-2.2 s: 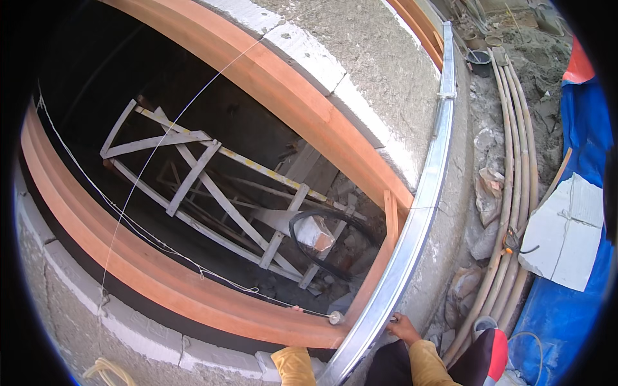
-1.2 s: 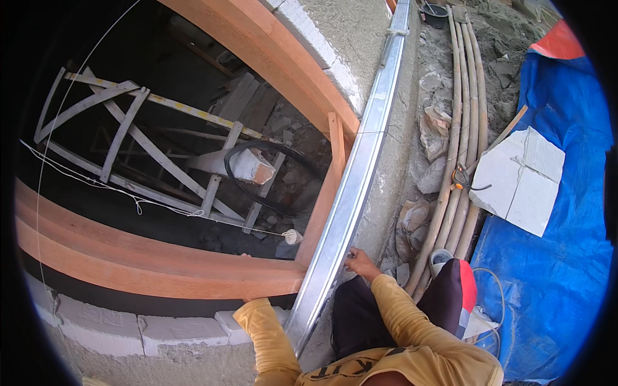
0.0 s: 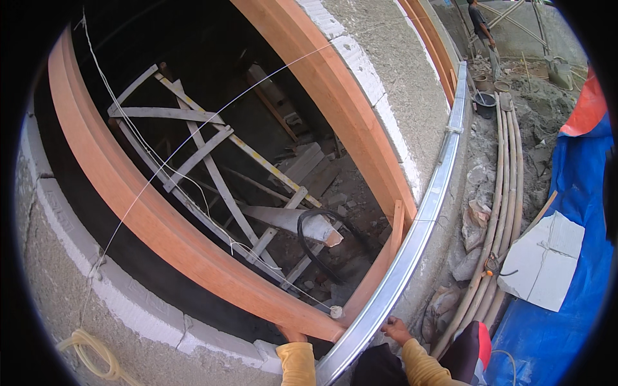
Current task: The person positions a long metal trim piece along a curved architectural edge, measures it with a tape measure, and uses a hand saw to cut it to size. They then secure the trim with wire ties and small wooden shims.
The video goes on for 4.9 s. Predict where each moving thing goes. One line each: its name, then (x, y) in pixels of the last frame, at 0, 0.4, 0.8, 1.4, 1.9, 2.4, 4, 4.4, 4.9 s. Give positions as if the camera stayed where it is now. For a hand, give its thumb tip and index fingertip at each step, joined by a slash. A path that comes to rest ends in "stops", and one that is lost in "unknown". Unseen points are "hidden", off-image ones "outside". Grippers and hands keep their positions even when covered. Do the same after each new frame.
left hand: (286, 310)/(277, 304) (279, 318)/(272, 309) (337, 360)/(333, 349) (406, 251)/(388, 257) (422, 270)/(404, 273) (393, 310)/(383, 318) (379, 246)/(382, 265) (374, 245)/(380, 265) (382, 252)/(380, 261)
right hand: (379, 325)/(384, 319) (381, 314)/(380, 317) (424, 273)/(421, 277) (431, 261)/(434, 259) (510, 298)/(511, 304) (505, 226)/(509, 237) (419, 250)/(421, 248) (416, 251)/(418, 249) (425, 247)/(422, 248)

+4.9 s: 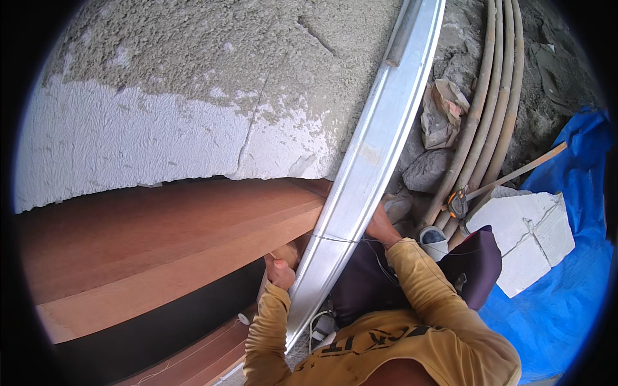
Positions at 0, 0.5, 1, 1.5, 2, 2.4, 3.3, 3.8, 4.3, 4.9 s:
left hand: (275, 263)/(283, 240) (280, 258)/(288, 235) (283, 255)/(302, 247) (293, 234)/(309, 234) (295, 220)/(307, 210) (297, 223)/(307, 214) (269, 236)/(285, 229) (248, 243)/(271, 243) stops
right hand: (354, 208)/(350, 198) (358, 202)/(354, 199) (356, 200)/(356, 191) (356, 195)/(354, 187) (357, 184)/(355, 176) (359, 186)/(355, 179) (349, 197)/(346, 180) (341, 204)/(343, 185) (342, 200)/(341, 184) (340, 198)/(338, 180)

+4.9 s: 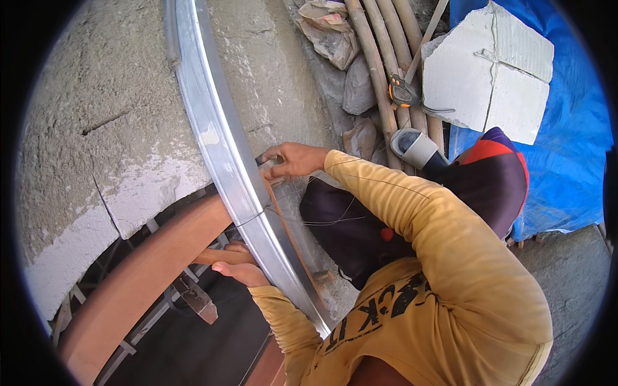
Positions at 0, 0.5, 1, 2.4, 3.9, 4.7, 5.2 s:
left hand: (209, 272)/(240, 257) (214, 270)/(244, 255) (243, 232)/(266, 235) (244, 220)/(263, 217) (243, 223)/(262, 218) (245, 221)/(259, 214) (242, 233)/(266, 233)
right hand: (268, 178)/(265, 162) (277, 177)/(274, 159) (279, 165)/(284, 150) (286, 150)/(289, 143) (284, 148)/(283, 146) (287, 151)/(283, 148) (287, 156)/(286, 152)

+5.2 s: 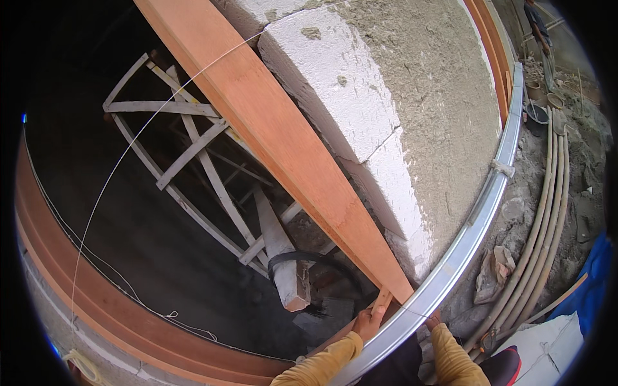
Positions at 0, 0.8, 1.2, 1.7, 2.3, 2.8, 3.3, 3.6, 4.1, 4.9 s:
left hand: (385, 304)/(380, 319) (392, 302)/(389, 310) (389, 303)/(384, 314) (383, 298)/(380, 313) (360, 294)/(363, 307) (363, 294)/(365, 310) (364, 297)/(369, 309) (381, 297)/(381, 314) (388, 301)/(384, 318) (389, 301)/(386, 316)
right hand: (420, 305)/(419, 302) (425, 299)/(424, 297) (424, 300)/(423, 297) (421, 304)/(420, 303) (422, 300)/(418, 306) (423, 293)/(418, 306) (425, 300)/(422, 309) (427, 299)/(425, 305) (424, 300)/(421, 299) (421, 299)/(419, 298)

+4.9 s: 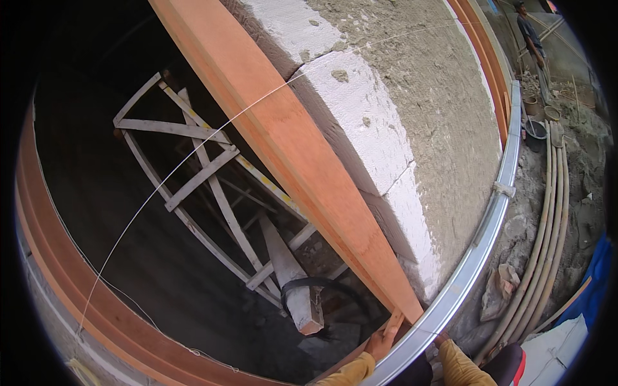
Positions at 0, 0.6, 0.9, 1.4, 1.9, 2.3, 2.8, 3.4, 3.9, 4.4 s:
left hand: (394, 327)/(391, 340) (397, 325)/(393, 341) (391, 328)/(386, 343) (387, 322)/(386, 339) (382, 320)/(383, 332) (365, 318)/(371, 326) (365, 322)/(361, 311) (365, 321)/(370, 333) (374, 323)/(373, 336) (396, 331)/(387, 338)
right hand: (424, 324)/(422, 323) (425, 324)/(425, 321) (423, 328)/(423, 324) (421, 328)/(424, 329) (432, 321)/(427, 331) (426, 324)/(424, 331) (421, 325)/(426, 326) (416, 337)/(422, 327) (415, 335)/(423, 326) (425, 339)/(427, 330)

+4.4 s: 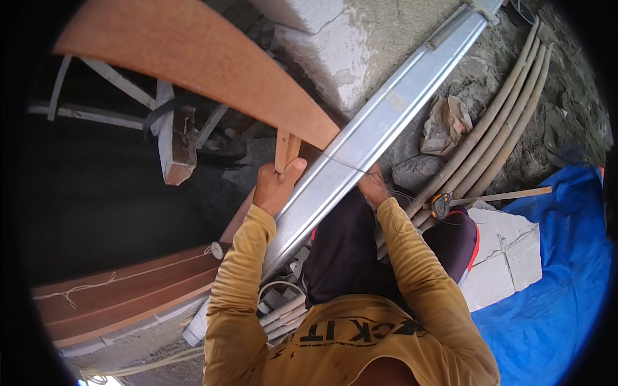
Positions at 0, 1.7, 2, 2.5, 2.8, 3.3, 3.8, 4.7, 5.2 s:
hand saw with orange handle: hidden hidden hidden (260, 329) (241, 297) (491, 122) (548, 248) (485, 228) (486, 234)
left hand: (302, 162)/(293, 170) (310, 276)/(310, 281) (314, 279)/(315, 284) (254, 330)/(262, 327) (236, 301)/(232, 293) (166, 170)/(204, 149) (283, 163)/(284, 169) (263, 156)/(264, 160) (274, 157)/(271, 163)
right hand: (349, 168)/(352, 155) (391, 233)/(393, 224) (386, 232)/(391, 223) (359, 273)/(357, 255) (336, 312)/(314, 278) (437, 238)/(436, 237) (551, 256)/(542, 258) (484, 239)/(489, 244) (370, 185)/(375, 167)

